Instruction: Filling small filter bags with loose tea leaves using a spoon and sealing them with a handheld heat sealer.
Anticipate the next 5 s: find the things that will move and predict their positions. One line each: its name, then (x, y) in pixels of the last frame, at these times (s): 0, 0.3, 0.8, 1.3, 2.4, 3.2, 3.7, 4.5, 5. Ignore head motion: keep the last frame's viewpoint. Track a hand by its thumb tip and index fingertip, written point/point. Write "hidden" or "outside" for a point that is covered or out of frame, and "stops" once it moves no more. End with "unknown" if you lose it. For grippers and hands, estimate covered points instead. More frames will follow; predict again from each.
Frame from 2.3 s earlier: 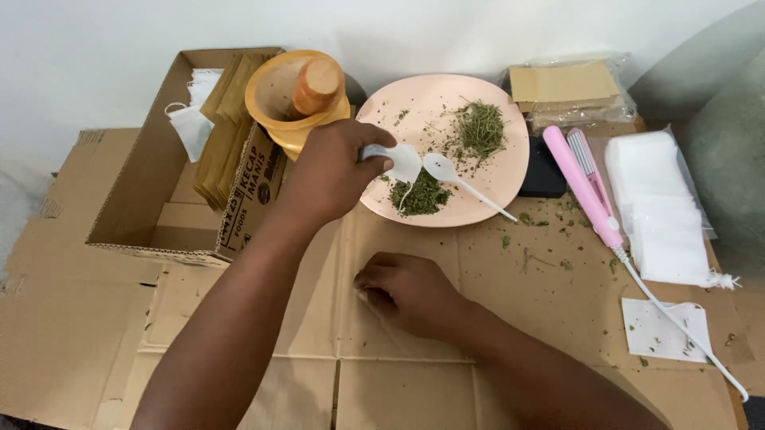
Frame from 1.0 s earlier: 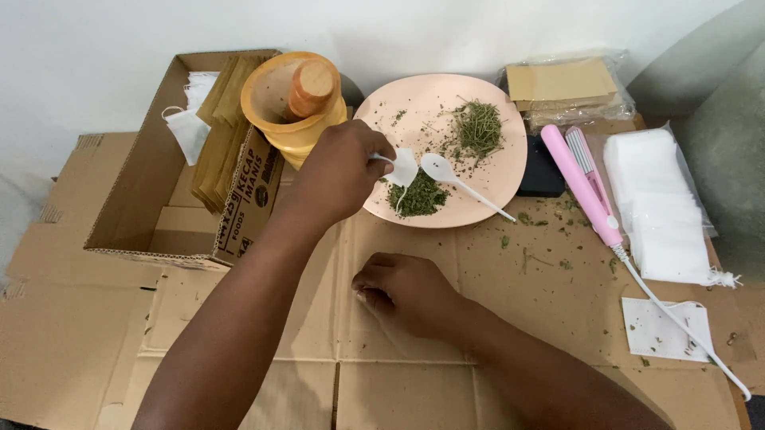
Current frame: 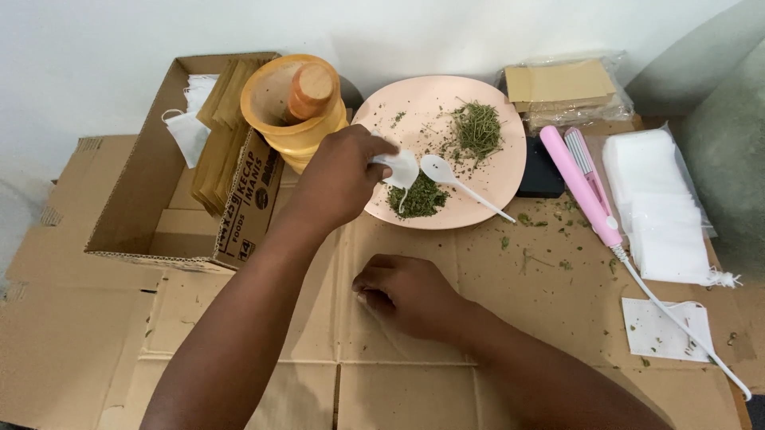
white filter tea bag: (400, 168) (400, 170) (385, 169) (409, 187) (421, 204) (423, 210) (421, 213) (406, 212) (382, 199)
left hand: (386, 166)/(392, 157) (383, 171)/(389, 161) (360, 191)/(361, 166) (408, 210)/(392, 168) (434, 227)/(431, 204) (433, 229)/(433, 210) (431, 234)/(429, 209) (399, 209)/(401, 213) (373, 190)/(381, 184)
right hand: (363, 291)/(360, 292) (363, 289)/(359, 290) (374, 260)/(365, 249) (429, 192)/(432, 188) (431, 181)/(435, 187) (436, 188)/(435, 179) (432, 193)/(435, 173) (432, 194)/(430, 176) (577, 172)/(605, 153)

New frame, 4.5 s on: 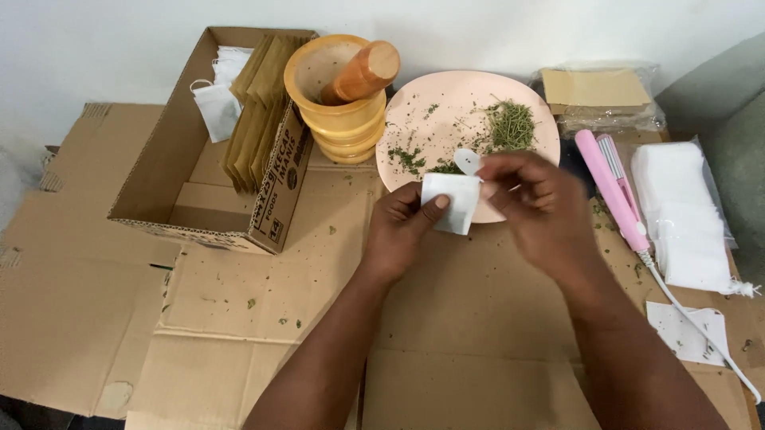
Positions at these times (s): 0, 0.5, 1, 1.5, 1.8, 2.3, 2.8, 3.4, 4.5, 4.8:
white filter tea bag: (451, 202) (419, 189) (423, 185) (445, 202) (442, 211) stops
pink handheld heat sealer: (613, 191) (613, 191) (624, 188) (532, 190) (499, 204) (492, 202) stops
left hand: (441, 199)/(442, 203) (412, 179)/(418, 174) (431, 192)/(422, 163) (441, 205)/(445, 179) (436, 203)/(443, 195) (435, 201)/(443, 194) (439, 202)/(446, 191) (439, 201)/(446, 192) (439, 203)/(447, 193) (440, 202)/(446, 198)
right hand: (481, 185)/(482, 167) (616, 175)/(640, 160) (610, 203)/(628, 178) (537, 227)/(524, 178) (501, 233)/(489, 190) (494, 230)/(489, 187) stops

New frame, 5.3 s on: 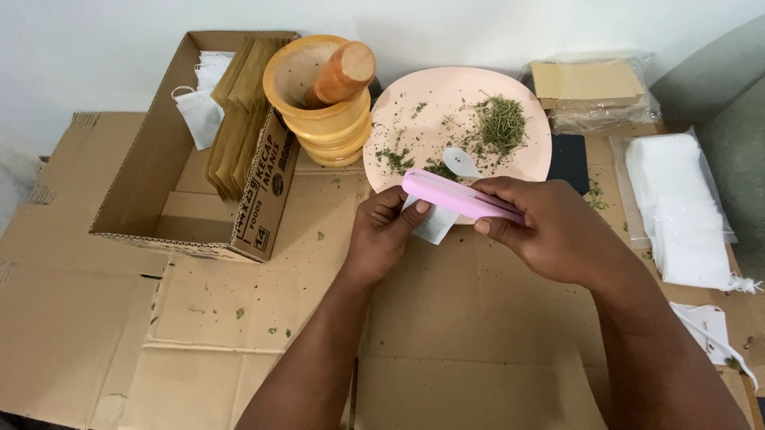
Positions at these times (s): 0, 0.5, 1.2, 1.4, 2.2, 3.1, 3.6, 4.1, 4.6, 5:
left hand: (427, 203)/(433, 205) (437, 216)/(435, 206) (439, 225)/(442, 213) stops
right hand: (478, 227)/(472, 185) (484, 220)/(480, 184) (485, 221)/(482, 180) stops

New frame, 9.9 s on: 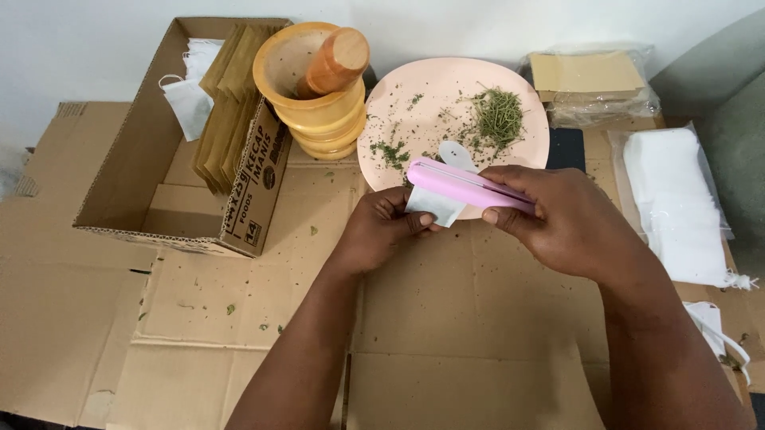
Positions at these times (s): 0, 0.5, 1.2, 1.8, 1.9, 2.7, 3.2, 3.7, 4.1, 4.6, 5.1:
pink handheld heat sealer: (482, 190) (482, 190) (481, 190) (483, 189) (483, 190) (483, 189) (483, 190) (483, 189) (483, 188) (484, 190) (605, 151)
right hand: (488, 217)/(484, 173) (489, 217)/(483, 172) (488, 216)/(484, 172) (487, 217)/(483, 173) (488, 216)/(484, 172) (487, 215)/(485, 173) (490, 214)/(485, 172) (491, 215)/(486, 172) (490, 215)/(485, 172) (489, 220)/(487, 175) (602, 166)/(611, 171)

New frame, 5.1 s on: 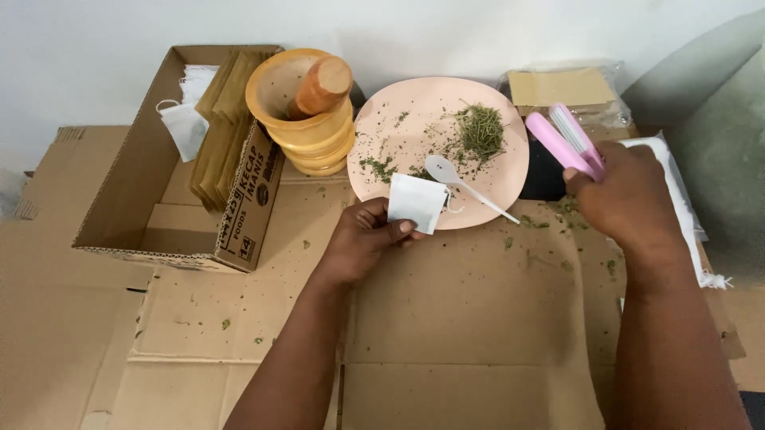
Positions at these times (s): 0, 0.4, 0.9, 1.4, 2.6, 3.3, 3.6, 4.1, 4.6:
white filter tea bag: (417, 203) (394, 195) (384, 213) stops
pink handheld heat sealer: (580, 160) (583, 179) (578, 191) (577, 182) (583, 179) stops
flat kraft paper sachet: (561, 87) (561, 87) (561, 87) (561, 87) (563, 84) (539, 84) (529, 83) (461, 69) (459, 104)
left hand: (414, 225)/(418, 216) (390, 219)/(391, 212) (376, 238)/(385, 225) (373, 230)/(360, 236) (337, 177)/(343, 187) (334, 177)/(341, 186) (334, 178)/(342, 187) (329, 177)/(343, 193) (335, 180)/(345, 180)
right hand: (576, 174)/(584, 179) (577, 190)/(590, 196) (584, 164)/(599, 160) (574, 164)/(589, 160) (515, 109)/(526, 111) (516, 107)/(521, 100) (502, 106)/(505, 102) (445, 75)/(454, 83) (475, 139)/(471, 133)

